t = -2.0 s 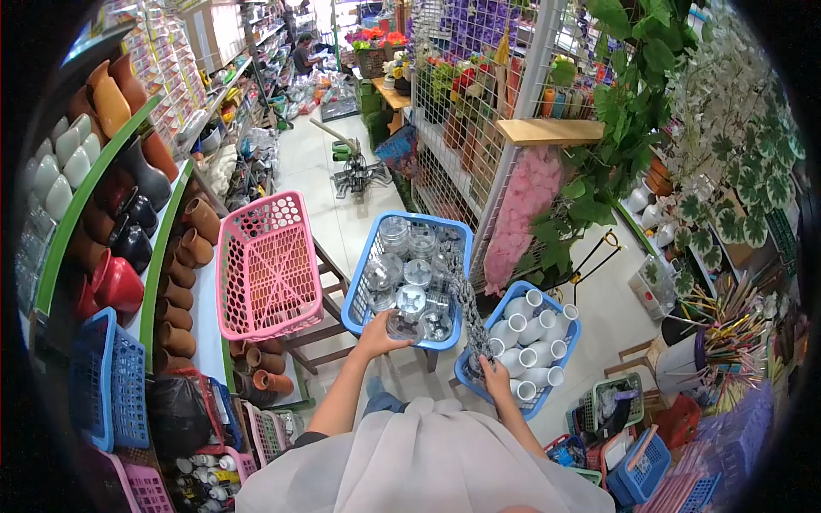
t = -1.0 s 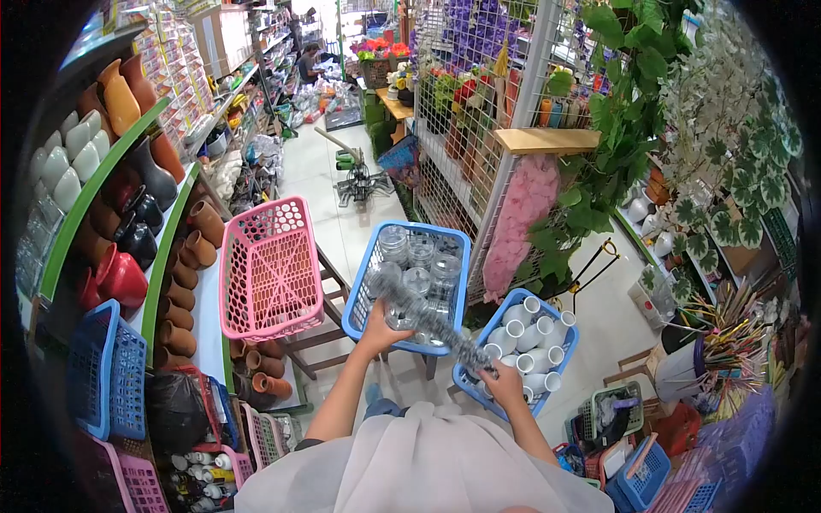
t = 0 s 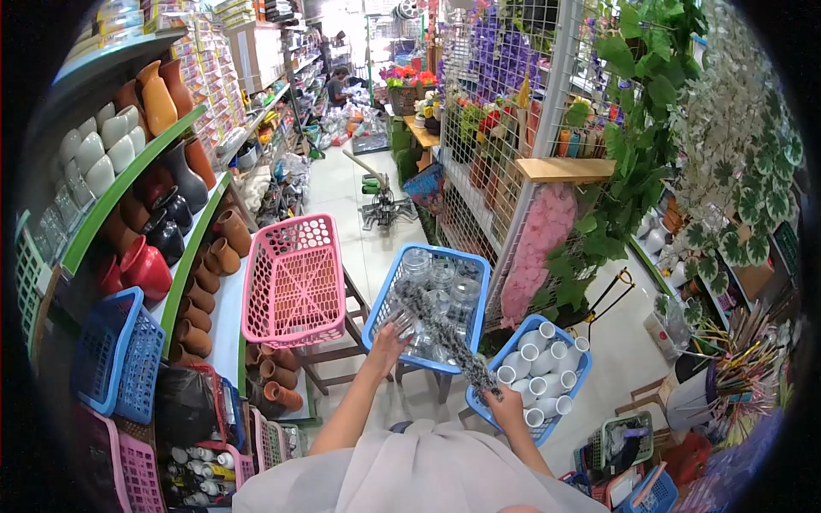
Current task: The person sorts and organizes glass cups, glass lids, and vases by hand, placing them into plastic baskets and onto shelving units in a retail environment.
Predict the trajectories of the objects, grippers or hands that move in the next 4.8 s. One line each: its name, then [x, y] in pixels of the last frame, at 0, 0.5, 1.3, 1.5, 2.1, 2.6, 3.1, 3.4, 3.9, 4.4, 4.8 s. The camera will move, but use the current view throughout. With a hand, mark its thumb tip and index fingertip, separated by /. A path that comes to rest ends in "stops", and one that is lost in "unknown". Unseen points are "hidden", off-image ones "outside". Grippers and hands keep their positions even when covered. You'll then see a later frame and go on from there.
grey fluffy duster: [445, 336] [445, 337] [430, 338] [427, 325] [432, 294] [415, 334] [423, 322] [428, 320] [423, 340] [468, 316] [438, 296]
round clear glass container: [396, 327] [385, 312] [357, 299] [363, 291] [374, 271] [356, 267] [359, 273] [362, 272] [364, 269] [361, 259] [347, 279]
left hand: [390, 326]/[401, 311] [361, 318]/[384, 303] [349, 301]/[353, 286] [352, 286]/[366, 280] [353, 255]/[373, 254] [342, 259]/[365, 260] [346, 261]/[368, 261] [355, 267]/[368, 258] [361, 270]/[369, 255] [346, 253]/[365, 251] [334, 273]/[347, 268]
right hand: [484, 391]/[491, 387] [476, 392]/[483, 391] [459, 390]/[464, 384] [459, 380]/[463, 373] [440, 352]/[453, 349] [441, 380]/[453, 378] [443, 373]/[456, 370] [444, 371]/[458, 369] [447, 384]/[459, 381] [465, 368]/[483, 366] [449, 348]/[454, 330]

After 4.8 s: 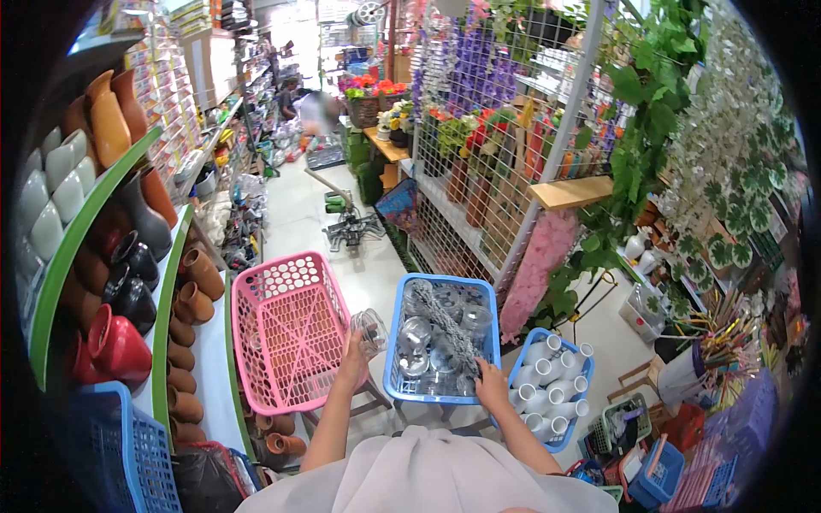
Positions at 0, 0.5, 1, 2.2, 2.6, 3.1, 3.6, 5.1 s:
round clear glass container: [368, 332] [364, 372] [330, 477] hidden hidden hidden hidden hidden
left hand: [356, 329]/[363, 319] [388, 390]/[357, 347] [361, 489]/[294, 474] unknown
right hand: [476, 380]/[479, 363] [418, 367]/[413, 355] [343, 460]/[329, 453] unknown

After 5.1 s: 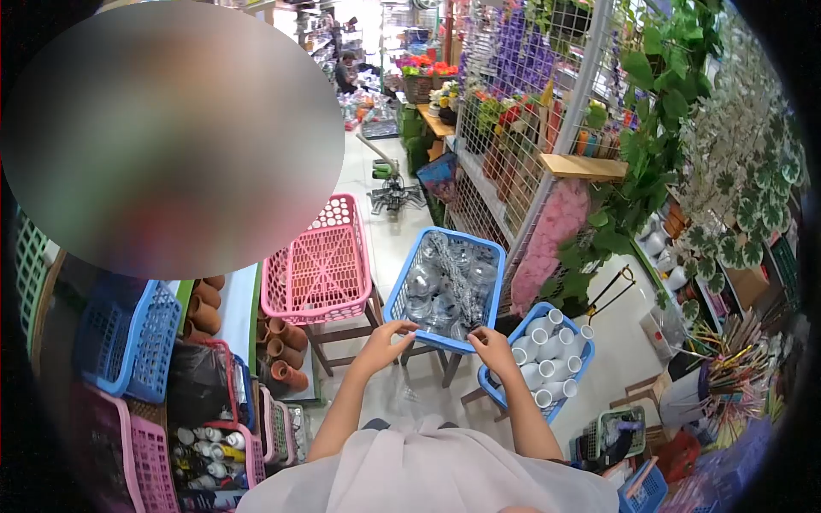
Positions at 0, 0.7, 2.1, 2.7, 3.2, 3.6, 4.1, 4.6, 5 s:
grey fluffy duster: [455, 280] [455, 274] [449, 258] [456, 256] [440, 255] [457, 251] [432, 255] [483, 238] [490, 215]
round clear glass container: hidden hidden [426, 257] [432, 253] [419, 260] [417, 258] [432, 226] [435, 230] [448, 264]
left hand: [414, 336]/[415, 327] [430, 321]/[434, 311] [426, 251]/[431, 253] [435, 249]/[436, 253] [412, 263]/[415, 258] [415, 262]/[419, 258] [414, 234]/[422, 230] [419, 237]/[423, 237] [428, 263]/[434, 264]
right hand: [469, 337]/[473, 335] [465, 329]/[480, 329] [457, 337]/[470, 329] [479, 334]/[485, 330] [486, 324]/[491, 316] [483, 324]/[489, 320] [459, 329]/[466, 327] [464, 316]/[471, 318] [457, 273]/[462, 286]

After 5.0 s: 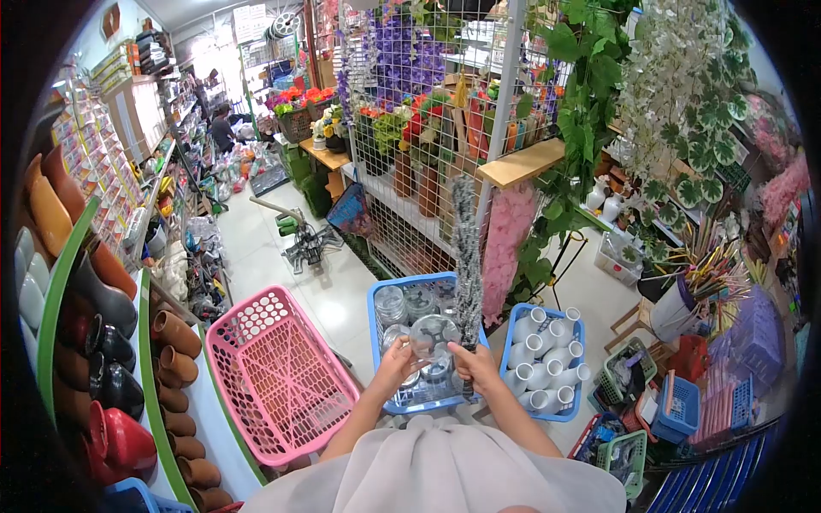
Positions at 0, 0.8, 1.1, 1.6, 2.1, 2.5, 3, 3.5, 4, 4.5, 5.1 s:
grey fluffy duster: [467, 272] [428, 324] [437, 336] [425, 353] [453, 328] [429, 323] [428, 325] [446, 342] stops
round clear glass container: [434, 337] [364, 313] [360, 308] [356, 314] [336, 319] [331, 350] [353, 394] [431, 474] outside hidden hidden
left hand: [411, 345]/[415, 340] [337, 305]/[362, 294] [334, 299]/[359, 286] [333, 302]/[358, 290] [311, 313]/[334, 299] [303, 344]/[324, 330] [321, 399]/[335, 375] [450, 468]/[397, 460] outside unknown
right hand: [450, 344]/[461, 355] [481, 386]/[490, 385] [496, 391]/[509, 387] [493, 399]/[500, 392] [494, 383]/[503, 382] [457, 372]/[463, 347] [451, 381]/[452, 355] [455, 489]/[422, 461] outside unknown

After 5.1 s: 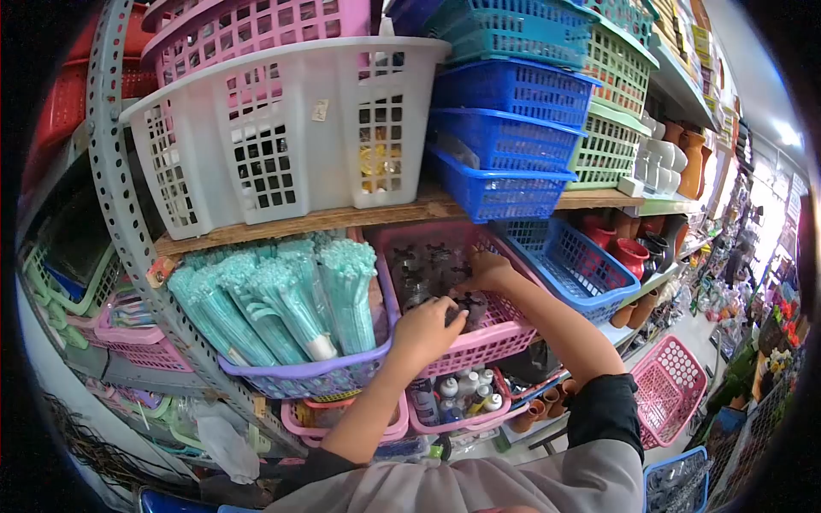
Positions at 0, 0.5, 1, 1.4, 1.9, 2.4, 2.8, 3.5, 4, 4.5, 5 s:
grey fluffy duster: [682, 499] [682, 499] [682, 499] [682, 499] [682, 499] [682, 499] [690, 488] outside [696, 512] [696, 512] [701, 507]
round clear glass container: [694, 463] [694, 463] [694, 463] [694, 463] [694, 463] [694, 463] [694, 463] [696, 465] [696, 464] [695, 465] [719, 469]
left hand: [464, 314]/[452, 311] [465, 314]/[454, 313] [466, 313]/[454, 301] [504, 326]/[509, 310] [660, 489]/[668, 481] [667, 490]/[670, 486] [666, 487]/[667, 485] [691, 472]/[703, 458] [690, 475]/[701, 454] [684, 476]/[702, 454] [711, 481]/[726, 456]
right hand: [455, 296]/[473, 247] [449, 285]/[466, 247] [476, 257]/[483, 250] [568, 352]/[578, 345] [672, 488]/[674, 489] outside outside outside outside outside outside

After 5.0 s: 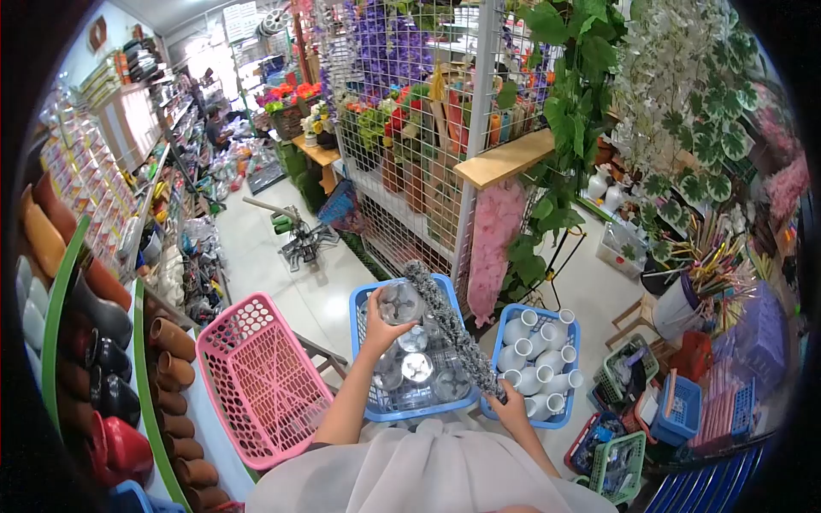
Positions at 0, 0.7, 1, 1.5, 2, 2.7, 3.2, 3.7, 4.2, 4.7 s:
grey fluffy duster: [454, 330] [491, 368] [501, 408] [501, 429] [516, 386] [436, 386] [377, 390] [388, 362] [402, 346] [388, 342]
round clear glass container: [400, 304] [443, 351] [459, 376] [459, 415] [431, 431] [344, 382] [322, 359] [302, 343] [298, 335] [315, 349]
left hand: [414, 322]/[384, 287] [463, 372]/[424, 339] [478, 394]/[445, 362] [482, 427]/[439, 404] [447, 443]/[411, 414] [328, 407]/[327, 370] [317, 380]/[319, 355] [293, 355]/[304, 336] [287, 342]/[303, 328] [314, 368]/[312, 329]
right hand: [483, 396]/[492, 385] [548, 424]/[554, 404] [563, 434]/[567, 415] [564, 444]/[568, 427] [563, 434]/[567, 413] [513, 422]/[513, 400] [472, 413]/[469, 390] [463, 407]/[465, 386] [474, 393]/[475, 372] [459, 392]/[460, 374]

